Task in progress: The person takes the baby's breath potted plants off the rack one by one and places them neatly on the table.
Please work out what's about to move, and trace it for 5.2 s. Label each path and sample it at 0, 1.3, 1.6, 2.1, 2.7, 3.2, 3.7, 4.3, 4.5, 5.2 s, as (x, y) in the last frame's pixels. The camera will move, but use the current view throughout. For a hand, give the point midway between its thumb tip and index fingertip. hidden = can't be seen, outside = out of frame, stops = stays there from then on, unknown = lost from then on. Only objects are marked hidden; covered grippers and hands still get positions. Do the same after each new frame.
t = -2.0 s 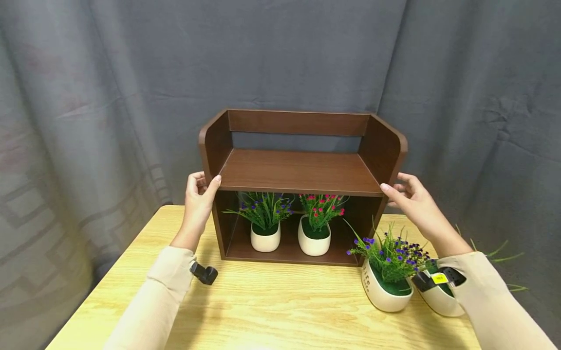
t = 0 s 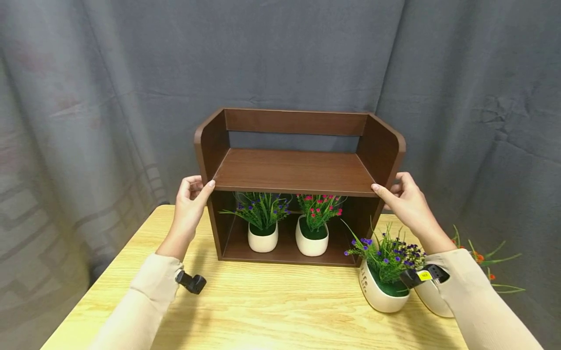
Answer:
left hand: (208, 182) (248, 220) (269, 234) (292, 240) (303, 238) (309, 232) (312, 230) (314, 230) (314, 232) (312, 235)

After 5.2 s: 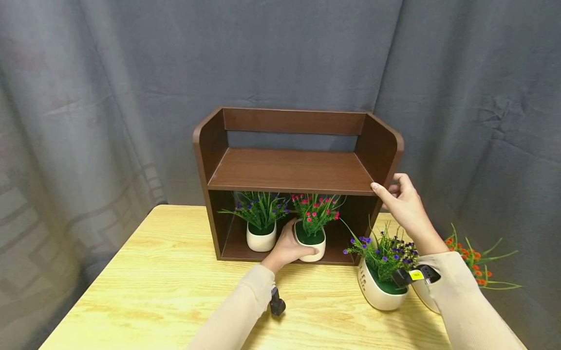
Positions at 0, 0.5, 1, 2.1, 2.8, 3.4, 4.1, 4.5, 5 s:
pink baby's breath plant in white pot: (311, 230) (312, 235) (310, 241) (311, 254) (316, 266) stops
left hand: (311, 234) (310, 239) (310, 245) (308, 263) (314, 274) (318, 277) (318, 274) (312, 269) (293, 268)

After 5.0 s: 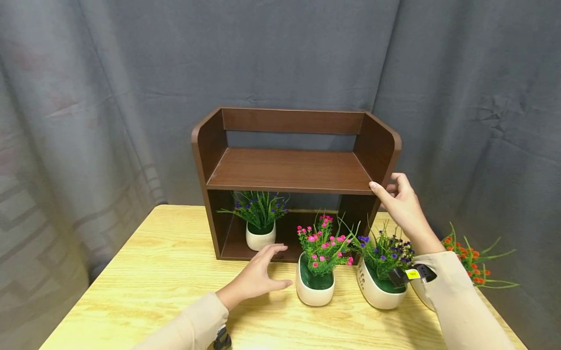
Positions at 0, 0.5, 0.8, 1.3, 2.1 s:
left hand: (291, 267) (267, 247) (258, 240) (256, 233) unknown

